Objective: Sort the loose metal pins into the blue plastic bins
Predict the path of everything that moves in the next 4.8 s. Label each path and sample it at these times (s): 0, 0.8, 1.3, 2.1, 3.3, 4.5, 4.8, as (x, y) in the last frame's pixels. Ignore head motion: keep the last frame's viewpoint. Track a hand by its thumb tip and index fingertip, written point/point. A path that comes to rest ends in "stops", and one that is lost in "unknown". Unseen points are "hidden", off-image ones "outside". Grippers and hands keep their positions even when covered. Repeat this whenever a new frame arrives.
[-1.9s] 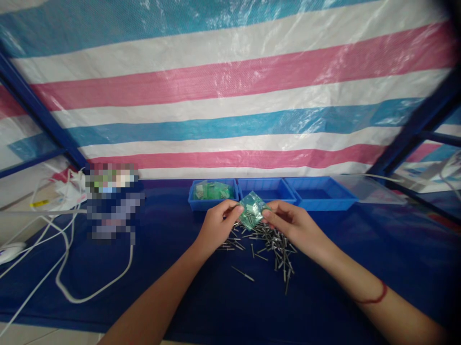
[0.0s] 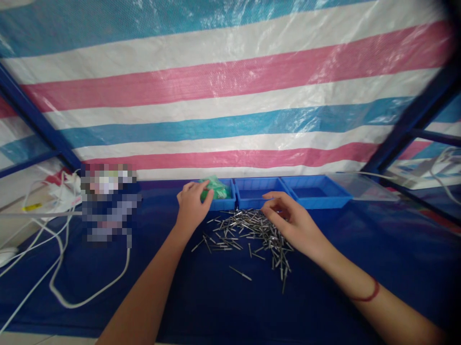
clear pale green plastic bag: hidden hidden (274, 223) (273, 220) (254, 216) (235, 195) (191, 179)
pile of metal pins: (256, 235) (256, 235) (256, 236) (269, 246) (255, 237) stops
left hand: (211, 190)/(210, 183) (229, 204)/(230, 195) (244, 263)/(240, 221) (272, 266)/(267, 231) (245, 219)/(248, 228) (225, 202)/(225, 198) (187, 183)/(182, 171)
right hand: (264, 209)/(263, 199) (262, 230)/(258, 214) (274, 241)/(266, 215) (269, 223)/(274, 222) (270, 213)/(268, 211) (264, 211)/(261, 202) (268, 206)/(267, 197)

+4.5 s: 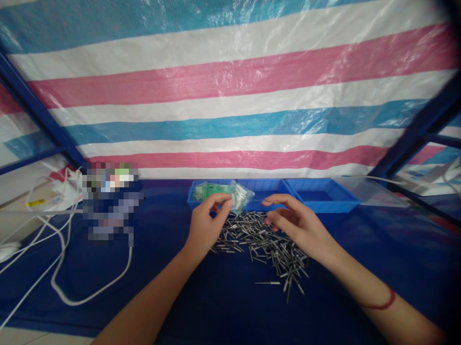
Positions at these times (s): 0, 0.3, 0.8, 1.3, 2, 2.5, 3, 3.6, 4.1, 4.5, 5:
clear pale green plastic bag: (239, 196) (194, 179) (210, 189) stops
pile of metal pins: (261, 240) (261, 240) (261, 240) (261, 240) (261, 240) (260, 239) (255, 243) (248, 237) (250, 239) (255, 234) (265, 240)
left hand: (228, 203)/(229, 199) (190, 183)/(185, 170) (203, 190)/(208, 181) (211, 195)/(212, 189) (222, 202)/(219, 185) (240, 289)/(235, 228) (270, 295)/(256, 228) (267, 263)/(252, 235) (273, 261)/(258, 221) (265, 244)/(255, 228) (272, 265)/(259, 226)
right hand: (269, 214)/(265, 204) (273, 208)/(272, 199) (268, 214)/(267, 202) (265, 216)/(264, 204) (260, 228)/(256, 222) (285, 288)/(275, 223) (261, 261)/(251, 230) (255, 234)/(253, 236) (252, 230)/(250, 220) (254, 227)/(259, 235) (274, 264)/(272, 224)

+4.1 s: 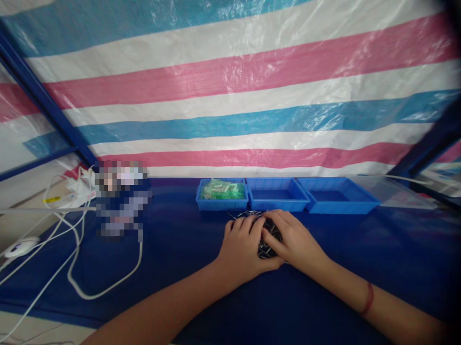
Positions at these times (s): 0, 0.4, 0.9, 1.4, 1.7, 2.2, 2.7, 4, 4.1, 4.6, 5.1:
pile of metal pins: (265, 239) (267, 234) (279, 240) (271, 235) (268, 236) (265, 240) (264, 242) (275, 246) (274, 245) (268, 243) (265, 246)
left hand: (286, 263)/(270, 221) (278, 244)/(267, 228) (286, 266)/(271, 226) (276, 248)/(270, 224) (267, 239)/(262, 218) (262, 233)/(259, 213) (263, 235)/(258, 216) (279, 279)/(269, 226) (282, 274)/(270, 225) (263, 232)/(257, 212) (253, 221)/(257, 211)
right hand: (264, 230)/(262, 220) (266, 227)/(271, 235) (288, 265)/(285, 224) (277, 243)/(275, 216) (270, 236)/(267, 214) (263, 231)/(261, 216) (265, 232)/(259, 218) (290, 278)/(274, 230) (289, 281)/(274, 228) (263, 251)/(256, 214) (274, 230)/(269, 233)

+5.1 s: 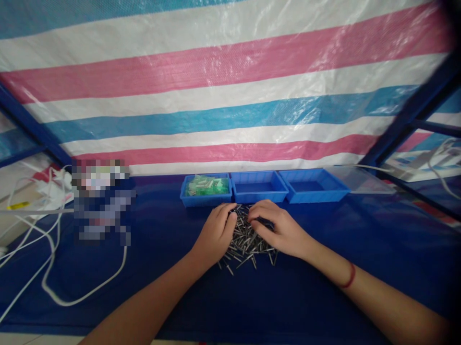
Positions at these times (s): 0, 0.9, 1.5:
left hand: (234, 216)/(238, 206) (220, 267)/(214, 252) (234, 248)/(225, 243)
right hand: (253, 224)/(249, 227) (253, 236)/(248, 239) (254, 227)/(250, 229)

